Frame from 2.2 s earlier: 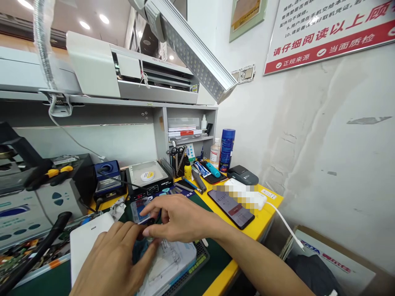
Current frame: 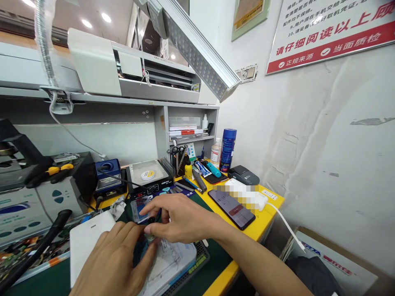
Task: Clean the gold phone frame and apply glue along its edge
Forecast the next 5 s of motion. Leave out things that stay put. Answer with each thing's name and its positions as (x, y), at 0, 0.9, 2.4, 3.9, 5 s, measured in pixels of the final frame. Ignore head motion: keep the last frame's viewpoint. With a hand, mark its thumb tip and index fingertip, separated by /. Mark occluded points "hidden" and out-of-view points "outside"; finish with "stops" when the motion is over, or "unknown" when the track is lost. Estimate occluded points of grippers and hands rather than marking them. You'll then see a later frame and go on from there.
right hand: (145, 233)/(139, 219) (143, 235)/(140, 215) (145, 231)/(142, 212) (144, 234)/(144, 226) (143, 235)/(146, 224)

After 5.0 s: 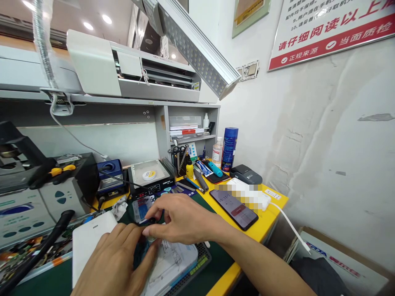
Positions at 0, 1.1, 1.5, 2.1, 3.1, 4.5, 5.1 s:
black bottle cap with brush applicator: (151, 223) (151, 222) (151, 222) (150, 223) (151, 220) (153, 215) (152, 213)
left hand: (155, 243)/(147, 248) (155, 241)/(148, 244) (155, 242)/(148, 245) (154, 241)/(149, 245) (154, 240)/(148, 246) (155, 241)/(150, 243) (91, 238)/(101, 231)
right hand: (143, 236)/(146, 225) (144, 236)/(141, 215) (145, 235)/(140, 215) (146, 234)/(140, 214) (148, 231)/(141, 212) (147, 222)/(145, 217) (146, 218)/(146, 218)

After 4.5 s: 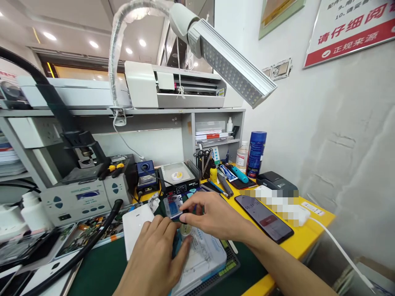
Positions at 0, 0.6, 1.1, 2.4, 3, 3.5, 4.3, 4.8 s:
white phone with gold frame: (136, 226) (142, 230) (142, 230) hidden (129, 230) (131, 230) (148, 232) (150, 236)
black bottle cap with brush applicator: (185, 212) (184, 210) (187, 209) (187, 208) (184, 208) (184, 207) (176, 211) (175, 212)
left hand: (186, 236)/(180, 237) (138, 223)/(143, 219) (112, 258)/(140, 232) unknown
right hand: (181, 217)/(178, 213) (180, 213)/(179, 213) (183, 213)/(181, 211) (183, 213)/(178, 210) (183, 212)/(179, 210) (181, 211)/(179, 209) (178, 215)/(173, 206) (175, 216)/(170, 208)

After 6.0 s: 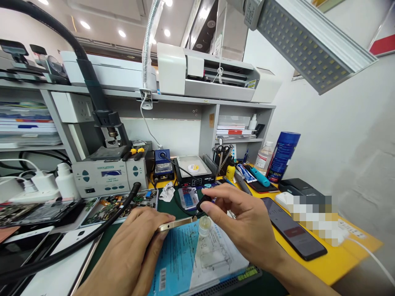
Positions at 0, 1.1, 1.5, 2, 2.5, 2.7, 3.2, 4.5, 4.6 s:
white phone with gold frame: (173, 225) (175, 225) (174, 225) (174, 225) (174, 225) (174, 225) (172, 219) (172, 215) (172, 215)
black bottle cap with brush applicator: (204, 202) (204, 208) (203, 209) (202, 208) (203, 208) (203, 208) (206, 200) (194, 204) (194, 204)
left hand: (161, 235)/(177, 222) (162, 235)/(178, 224) (163, 236)/(179, 222) (162, 235)/(178, 224) (163, 235)/(179, 223) (162, 235)/(179, 223) (166, 222)/(177, 216) (164, 204)/(171, 211) (164, 204)/(171, 210)
right hand: (204, 205)/(200, 195) (201, 210)/(200, 201) (201, 211)/(199, 203) (201, 211)/(199, 202) (203, 211)/(197, 201) (204, 212)/(197, 201) (207, 205)/(200, 193) (197, 206)/(191, 196) (197, 207)/(191, 196)

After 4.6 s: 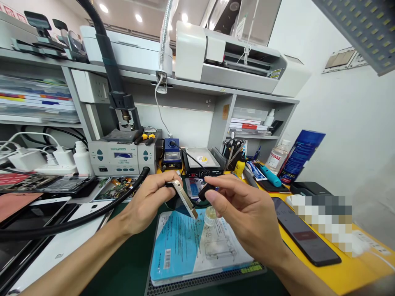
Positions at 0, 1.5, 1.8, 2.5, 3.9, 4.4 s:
white phone with gold frame: (181, 200) (183, 200) (183, 200) (178, 186) stops
black bottle cap with brush applicator: (206, 192) (205, 195) (211, 190) (212, 179) (209, 180) (215, 178)
left hand: (173, 188)/(180, 196) (176, 190)/(182, 198) (178, 188)/(182, 197) (179, 168)/(185, 173) (180, 167)/(185, 172) (184, 175)/(186, 175)
right hand: (209, 194)/(203, 182) (208, 198)/(199, 186) (214, 193)/(206, 182) (216, 185)/(215, 179) (213, 189)/(210, 183) (219, 185)/(217, 176)

